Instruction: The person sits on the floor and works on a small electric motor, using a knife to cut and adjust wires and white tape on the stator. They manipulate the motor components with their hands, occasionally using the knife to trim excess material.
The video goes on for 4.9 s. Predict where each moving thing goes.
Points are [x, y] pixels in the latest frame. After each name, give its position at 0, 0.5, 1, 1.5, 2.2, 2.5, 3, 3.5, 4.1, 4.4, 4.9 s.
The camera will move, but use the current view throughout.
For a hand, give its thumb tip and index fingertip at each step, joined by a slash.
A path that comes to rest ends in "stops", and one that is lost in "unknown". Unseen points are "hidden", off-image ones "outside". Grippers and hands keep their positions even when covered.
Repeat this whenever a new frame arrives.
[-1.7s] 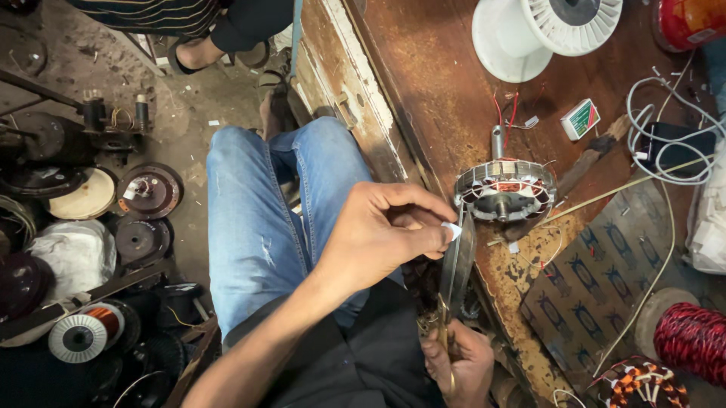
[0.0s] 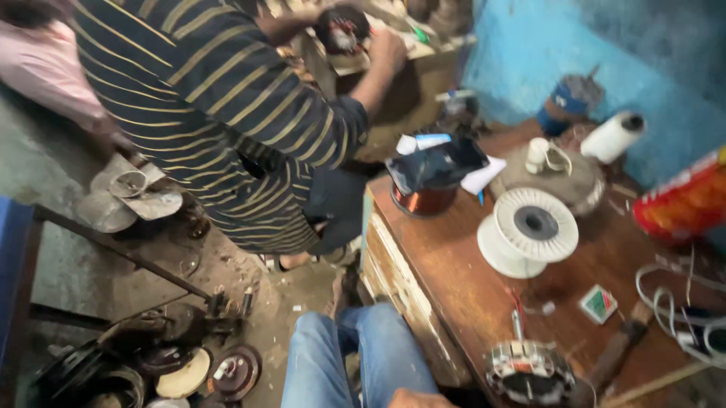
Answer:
motor stator with metal shaft: [529, 372] [529, 372] [500, 371] stops
small white insulation paper piece: hidden outside [523, 371] [510, 376] [512, 368] [512, 369] stops
left hand: outside outside/[499, 407] [508, 376]/[513, 336] [498, 378]/[509, 340] [502, 381]/[513, 342] [500, 380]/[512, 340] [502, 382]/[513, 344] [503, 382]/[513, 342] [501, 381]/[510, 340] [497, 377]/[508, 340] [497, 384]/[509, 344]
right hand: [486, 382]/[499, 366] outside [527, 380]/[533, 369] [517, 393]/[516, 377] [519, 380]/[520, 364] [524, 388]/[522, 369] [530, 389]/[524, 371] [526, 384]/[526, 372] [517, 378]/[529, 375] [520, 381]/[525, 371] [515, 375]/[523, 368]

